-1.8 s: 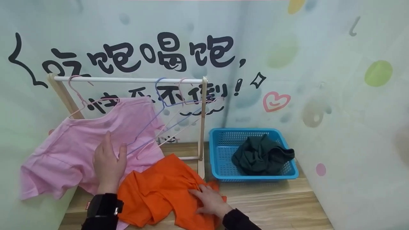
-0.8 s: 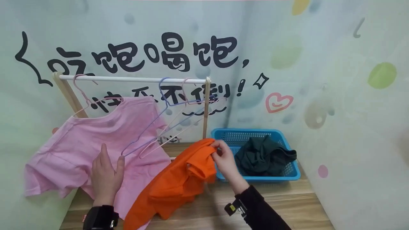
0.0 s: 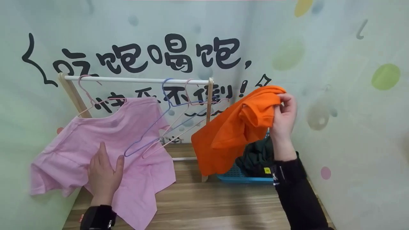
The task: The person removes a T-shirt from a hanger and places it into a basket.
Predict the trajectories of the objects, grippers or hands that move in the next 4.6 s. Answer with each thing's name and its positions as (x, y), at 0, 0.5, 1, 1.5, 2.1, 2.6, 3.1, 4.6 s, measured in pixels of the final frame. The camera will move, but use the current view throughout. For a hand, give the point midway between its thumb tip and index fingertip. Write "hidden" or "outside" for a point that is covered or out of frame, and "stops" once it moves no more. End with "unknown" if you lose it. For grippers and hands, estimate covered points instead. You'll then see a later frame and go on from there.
orange T-shirt: (235, 129) (234, 152) stops
pink T-shirt: (110, 153) (110, 153) (110, 153) (111, 154) (114, 159) (116, 152) (105, 158) (141, 179)
pink wire hanger: (102, 112) (102, 112) (102, 112) (102, 111) (104, 114) (102, 108) (107, 123) (149, 173)
left hand: (111, 146) (104, 140) (86, 121) (78, 113) (75, 122) (71, 120) (74, 130) (117, 170)
right hand: (273, 93) (250, 130) (244, 142) (242, 151) (241, 153) unknown

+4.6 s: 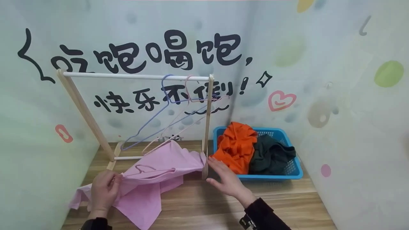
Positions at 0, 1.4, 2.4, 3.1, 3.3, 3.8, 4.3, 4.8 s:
pink T-shirt: (148, 180) (163, 182) (167, 180) (173, 185) (173, 185) (176, 185) stops
pink wire hanger: (152, 174) (165, 167) (157, 162) (171, 163) (174, 165) (180, 171) (205, 163) (210, 159)
left hand: (119, 173) (146, 162) (137, 157) (155, 158) (160, 159) (166, 160) (159, 159) (152, 155)
right hand: (206, 166) (221, 160) (226, 160) (222, 154) (226, 151) (224, 164) (247, 159) (259, 157)

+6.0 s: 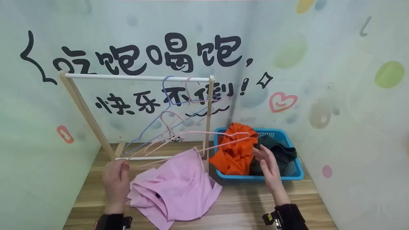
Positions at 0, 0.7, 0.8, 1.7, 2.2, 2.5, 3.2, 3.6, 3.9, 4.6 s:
pink wire hanger: (179, 146) (122, 133) (107, 133) (104, 129) (129, 117) (137, 105) (154, 114) (154, 116) stops
left hand: (127, 158) (83, 164) (78, 167) (75, 166) (89, 142) (96, 134) (103, 132) (97, 143) (103, 153) (140, 164)
right hand: (260, 149) (256, 153) (255, 153) (249, 155) (230, 164) (221, 170) (200, 188) (194, 193) (192, 193) (190, 195)

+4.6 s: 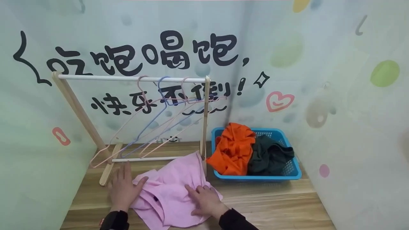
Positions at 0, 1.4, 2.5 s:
pink T-shirt: (174, 192) (202, 166) (243, 144)
left hand: (137, 165) (180, 174) (195, 177)
right hand: (187, 196) (227, 139) (248, 145)

